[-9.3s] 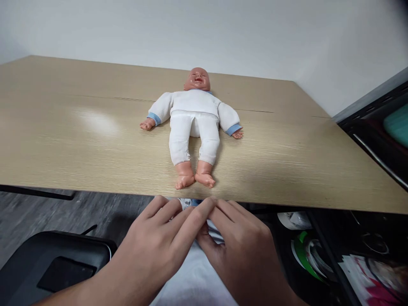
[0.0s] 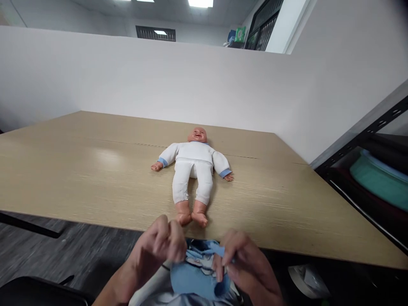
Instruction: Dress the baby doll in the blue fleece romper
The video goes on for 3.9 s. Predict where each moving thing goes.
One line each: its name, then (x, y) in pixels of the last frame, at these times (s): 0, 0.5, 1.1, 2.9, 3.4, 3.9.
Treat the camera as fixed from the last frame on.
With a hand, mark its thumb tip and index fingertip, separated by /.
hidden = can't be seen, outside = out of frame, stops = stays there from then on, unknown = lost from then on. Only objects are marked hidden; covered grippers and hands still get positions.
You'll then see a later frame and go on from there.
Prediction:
blue fleece romper: (199, 272) (218, 195) (199, 157) (204, 150) (201, 150) (206, 142)
left hand: (145, 285)/(183, 246) (201, 179)/(204, 161) (203, 111)/(201, 116) (190, 144)/(181, 148) (186, 144)/(189, 150) (199, 135)/(197, 142)
right hand: (230, 262)/(224, 265) (223, 139)/(220, 112) (220, 129)/(215, 123) (210, 140)/(203, 139) (213, 143)/(202, 146) unknown

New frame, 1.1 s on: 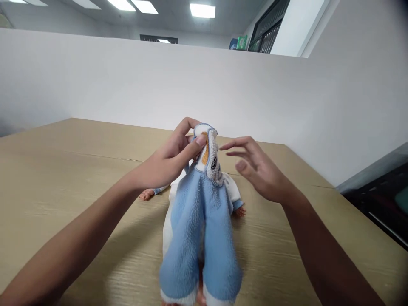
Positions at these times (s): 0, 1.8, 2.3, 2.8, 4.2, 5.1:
blue fleece romper: (201, 217) (208, 189) (203, 191) (211, 180) (190, 230) (176, 253)
left hand: (208, 136)/(204, 142) (186, 183)/(174, 181) (179, 189)/(185, 189) (200, 169)/(197, 176) (184, 222)/(183, 222) (172, 261)/(172, 249)
right hand: (232, 161)/(224, 149) (217, 173)/(206, 166) (221, 180)/(204, 177) unknown

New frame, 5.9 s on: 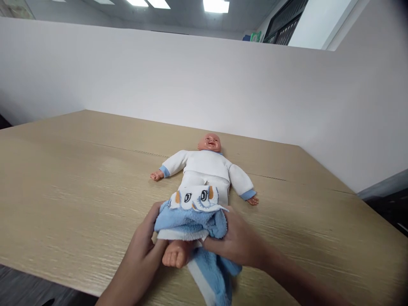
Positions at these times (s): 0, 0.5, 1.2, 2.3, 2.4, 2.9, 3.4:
blue fleece romper: (194, 228) (211, 229) (214, 234) (221, 238) (221, 240) (221, 233) (222, 228)
left hand: (173, 221)/(175, 202) (182, 225)/(190, 200) (190, 192)/(187, 197) (219, 235)/(219, 232) (223, 225)/(223, 227) (223, 239)/(224, 231) (209, 237)/(230, 226)
right hand: (199, 240)/(192, 224) (227, 213)/(213, 194) (239, 217)/(224, 203) (242, 213)/(224, 210) (247, 231)/(225, 227) (238, 213)/(226, 214) (252, 221)/(226, 211)

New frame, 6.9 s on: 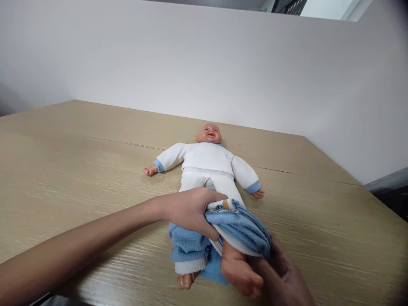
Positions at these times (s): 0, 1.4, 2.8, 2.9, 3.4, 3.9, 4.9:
blue fleece romper: (220, 236) (210, 214) (206, 200) (206, 199) (208, 200) (205, 203) (205, 204)
baby doll in white clothes: (207, 175) (206, 161) (206, 161) (206, 161) (206, 161) (206, 156) (209, 160)
left hand: (218, 244)/(223, 222) (192, 190)/(195, 184) (191, 169)/(193, 155) (195, 164)/(196, 151) (201, 155)/(199, 154) (188, 171)/(185, 173) (185, 160)/(190, 164)

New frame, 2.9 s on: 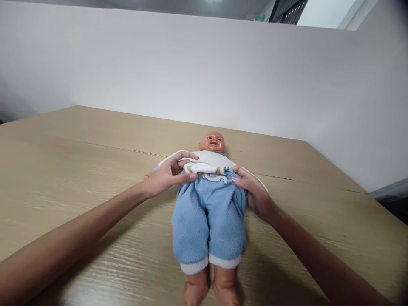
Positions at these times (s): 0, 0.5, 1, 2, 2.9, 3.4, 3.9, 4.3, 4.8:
blue fleece romper: (209, 212) (210, 211) (208, 215) (207, 215) (206, 210) (203, 210) (205, 217) (202, 219) (198, 217)
left hand: (197, 175)/(198, 161) (203, 165)/(200, 162) (190, 182)/(187, 182) (186, 169)/(192, 173) (181, 178)/(184, 177) (187, 174)/(186, 176) (182, 173)/(182, 179) (181, 169)/(179, 174) (181, 169)/(179, 175)
right hand: (230, 178)/(227, 178) (230, 170)/(222, 174) (238, 178)/(227, 177) (233, 176)/(225, 178) (237, 190)/(231, 194) (234, 186)/(228, 190) (235, 192)/(236, 197) (235, 191)/(235, 189) (229, 187)/(228, 192)

